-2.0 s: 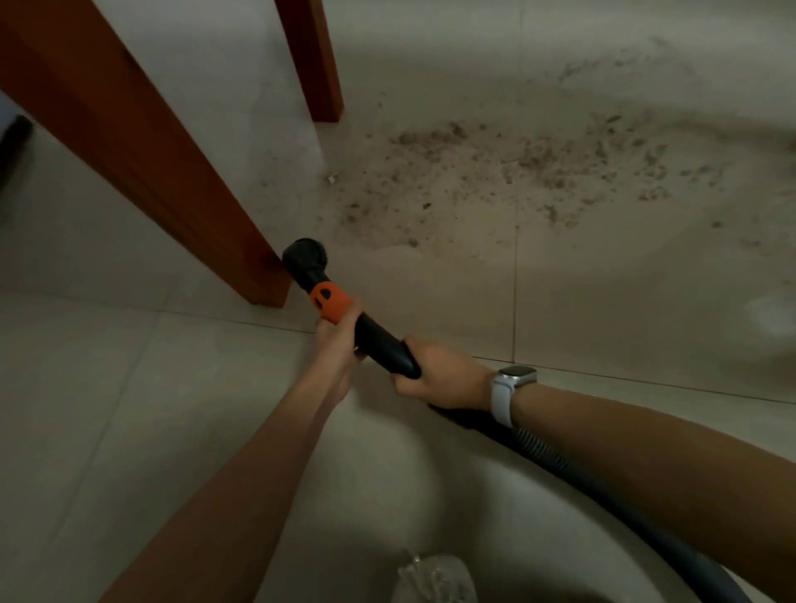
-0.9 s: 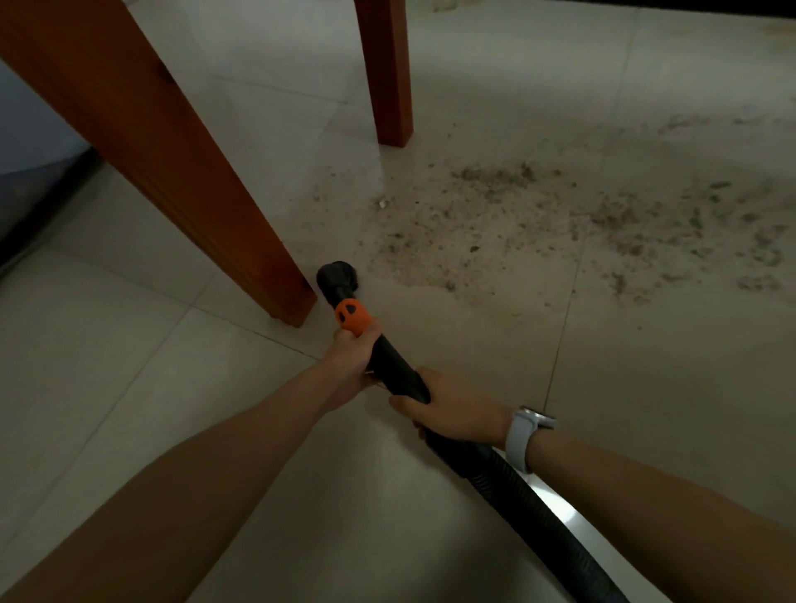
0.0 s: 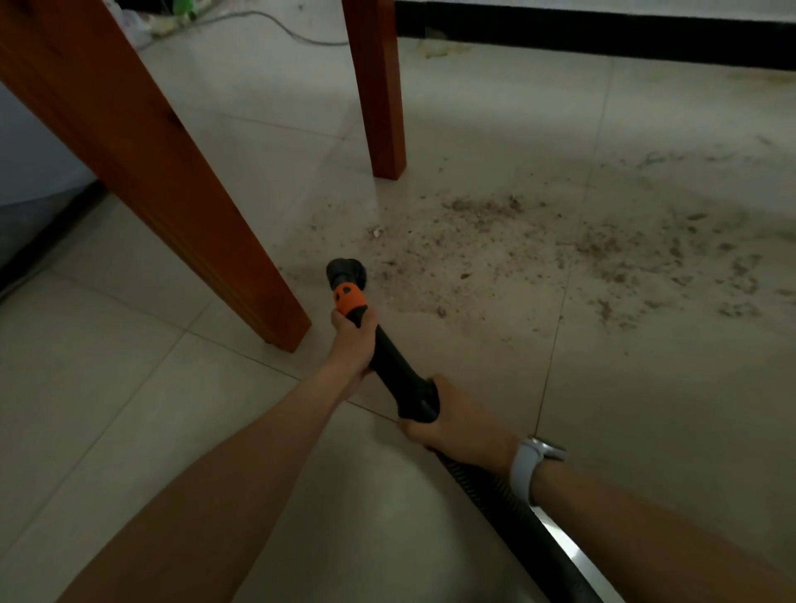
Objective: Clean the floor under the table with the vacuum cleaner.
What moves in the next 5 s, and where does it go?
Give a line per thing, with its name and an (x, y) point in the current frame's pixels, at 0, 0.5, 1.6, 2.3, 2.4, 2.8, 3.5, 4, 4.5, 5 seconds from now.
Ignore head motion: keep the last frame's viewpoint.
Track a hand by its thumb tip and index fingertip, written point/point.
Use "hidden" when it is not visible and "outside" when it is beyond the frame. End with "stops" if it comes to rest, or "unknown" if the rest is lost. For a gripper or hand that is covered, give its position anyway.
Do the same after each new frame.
black vacuum wand with orange collar, brush nozzle and hose: (389, 363) (399, 388) (402, 346) (448, 412) (452, 416) (491, 448) (445, 369) (404, 333) (399, 294) (425, 320)
left hand: (372, 311)/(336, 310) (390, 331)/(352, 320) (395, 289)/(357, 284) (439, 348)/(395, 333) (442, 352)/(399, 337) (482, 380)/(431, 354) (438, 314)/(406, 306) (386, 287)/(355, 288) (385, 249)/(363, 253) (419, 268)/(389, 264)
right hand: (392, 420)/(412, 398) (401, 453)/(419, 419) (397, 393)/(410, 369) (455, 483)/(470, 451) (458, 489)/(474, 456) (497, 540)/(510, 498) (451, 432)/(461, 403) (418, 382)/(421, 356) (402, 329)/(415, 312) (420, 359)/(439, 347)

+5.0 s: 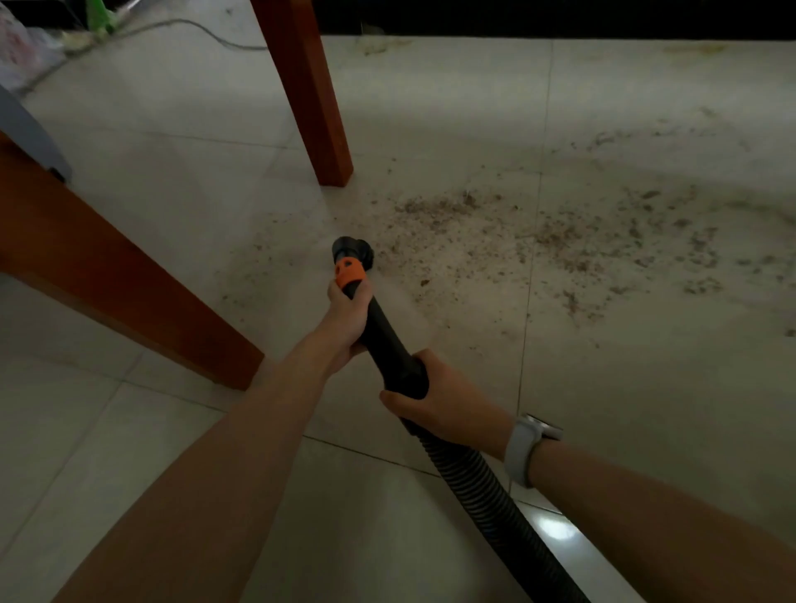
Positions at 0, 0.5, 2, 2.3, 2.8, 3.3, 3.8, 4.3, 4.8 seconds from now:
black vacuum wand with orange collar, brush nozzle and hose: (382, 341) (432, 409) (476, 540) (503, 559) (563, 517) (466, 417) (443, 379) (503, 391) (515, 453)
left hand: (370, 283)/(339, 281) (423, 342)/(384, 326) (440, 458)/(423, 457) (467, 472)/(449, 469) (532, 416)/(512, 415) (445, 349)/(430, 356) (427, 332)/(416, 343) (456, 336)/(447, 345) (518, 385)/(483, 375)
right hand: (378, 389)/(399, 370) (435, 486)/(456, 458) (454, 551)/(477, 572) (484, 567)/(505, 576) (554, 549)/(567, 548) (456, 438)/(477, 442) (429, 394)/(450, 402) (486, 400)/(503, 418) (527, 539)/(545, 523)

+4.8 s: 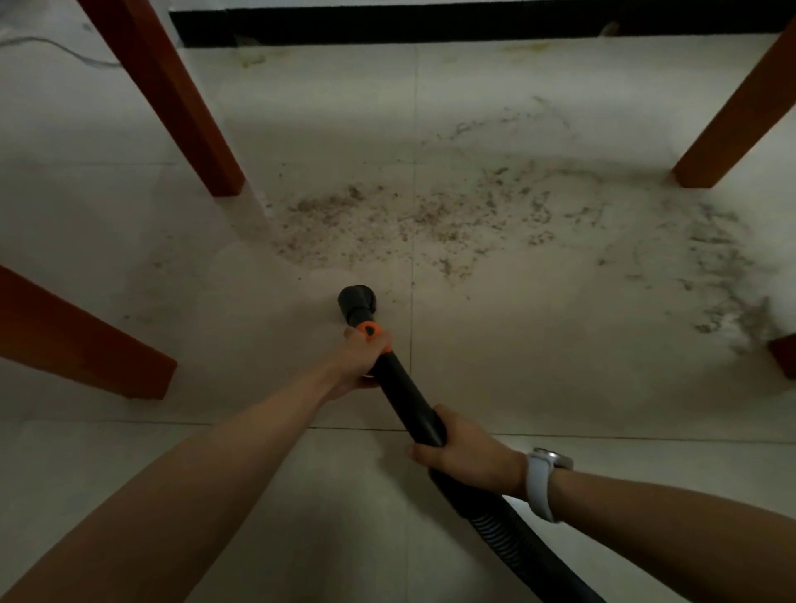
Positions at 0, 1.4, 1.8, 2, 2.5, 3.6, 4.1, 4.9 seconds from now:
black vacuum wand with orange collar, brush nozzle and hose: (398, 389) (424, 374) (360, 360) (328, 360) (291, 320) (311, 310) (333, 316) (365, 332)
left hand: (395, 336)/(374, 336) (420, 315)/(394, 304) (342, 312)/(317, 313) (304, 316)/(284, 322) (265, 277)/(275, 287) (290, 261)/(300, 278) (315, 272)/(322, 288) (350, 288)/(343, 298)
right hand: (406, 447)/(421, 433) (433, 447)/(454, 416) (376, 418)/(393, 392) (349, 415)/(365, 388) (302, 359)/(326, 348) (316, 344)/(340, 343) (341, 359)/(363, 354) (379, 383)/(401, 381)

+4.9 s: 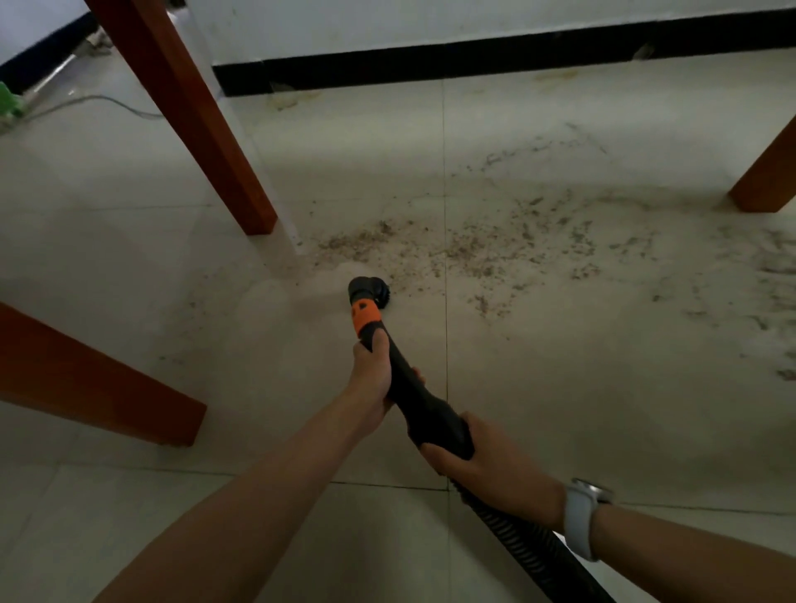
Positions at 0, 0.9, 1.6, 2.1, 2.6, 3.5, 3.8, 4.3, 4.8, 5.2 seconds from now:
black vacuum wand with orange collar, brush nozzle and hose: (400, 382) (423, 366) (423, 336) (440, 328) (453, 368) (480, 416) (516, 454) (549, 440) (554, 417) (535, 392)
left hand: (383, 333)/(375, 342) (408, 317)/(401, 326) (406, 287)/(408, 302) (427, 278)/(425, 292) (440, 317)/(432, 325) (476, 383)/(473, 394) (497, 393)/(493, 396) (534, 379)/(519, 378) (504, 370)/(481, 362) (443, 444)/(423, 384)
right hand: (417, 444)/(441, 440) (438, 425)/(462, 425) (431, 381)/(452, 379) (449, 373)/(470, 377) (463, 428)/(484, 426) (469, 438)/(488, 458) (516, 503)/(530, 500) (535, 460)/(552, 462) (538, 434)/(557, 436) (521, 411)/(535, 414)

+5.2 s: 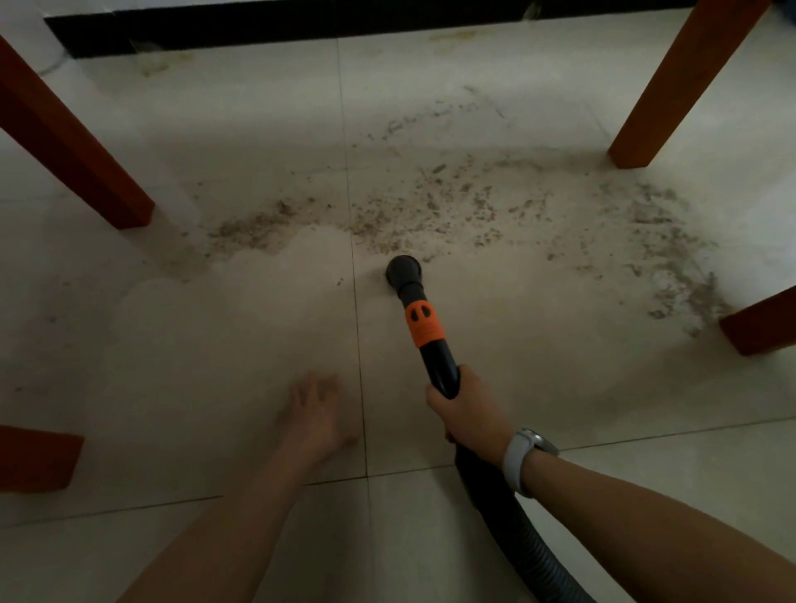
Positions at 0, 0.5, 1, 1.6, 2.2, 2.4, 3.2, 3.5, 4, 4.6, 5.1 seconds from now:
black vacuum wand with orange collar, brush nozzle and hose: (440, 366) (396, 360) (364, 315) (397, 343) (409, 328) (406, 308) (415, 292) (439, 306) (454, 334) (490, 332) (466, 302)
left hand: (361, 430)/(337, 371) (352, 441)/(333, 376) (298, 375)/(285, 363) (381, 331)/(355, 324) (409, 309)/(371, 305) (404, 283)/(370, 281) (413, 269)/(385, 267) (442, 290)/(405, 279) (446, 300)/(434, 301) (476, 295)/(470, 310) (452, 264)/(447, 277)
right hand: (428, 387)/(442, 387) (384, 382)/(397, 377) (352, 333)/(371, 329) (409, 428)/(425, 387) (437, 406)/(451, 377) (429, 376)/(446, 353) (431, 354)/(451, 336) (456, 374)/(477, 360) (468, 395)/(485, 382) (490, 359)/(508, 363) (465, 342)/(478, 327)

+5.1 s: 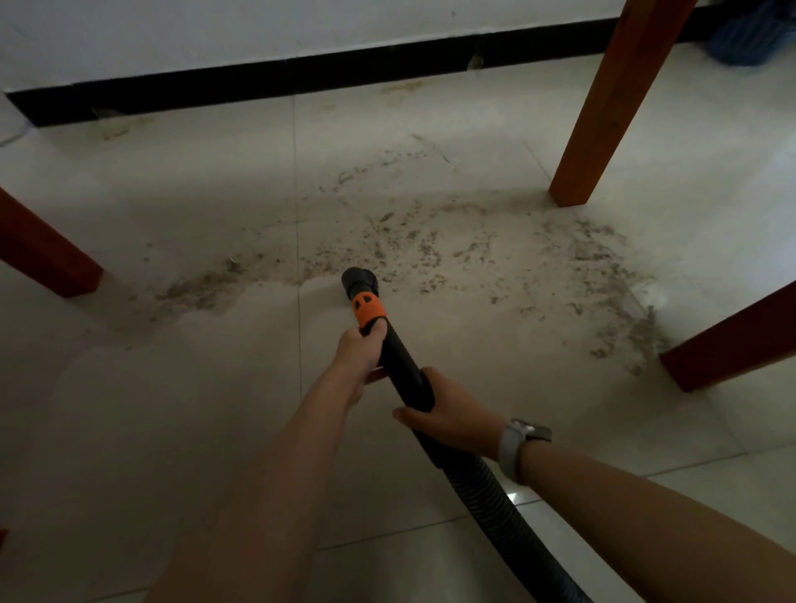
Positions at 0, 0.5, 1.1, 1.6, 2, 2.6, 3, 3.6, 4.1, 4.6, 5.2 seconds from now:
black vacuum wand with orange collar, brush nozzle and hose: (397, 361) (406, 341) (440, 391) (440, 364) (419, 324) (451, 325) (475, 364) (489, 346) (492, 302) (502, 343) (533, 388)
left hand: (383, 322)/(383, 333) (395, 305)/(378, 299) (428, 349)/(394, 332) (426, 325)/(409, 316) (408, 289)/(399, 294) (444, 293)/(432, 297) (466, 330)/(455, 330) (481, 307)/(472, 308) (489, 268)/(479, 271) (503, 309)/(494, 303) (533, 336)/(522, 333)
right hand: (391, 406)/(408, 387) (413, 393)/(430, 372) (450, 461)/(464, 433) (443, 423)/(459, 400) (417, 373)/(436, 353) (453, 377)/(475, 357) (481, 429)/(500, 408) (486, 399)/(508, 379) (483, 347)/(508, 335) (492, 396)/(513, 380) (536, 469)/(557, 445)

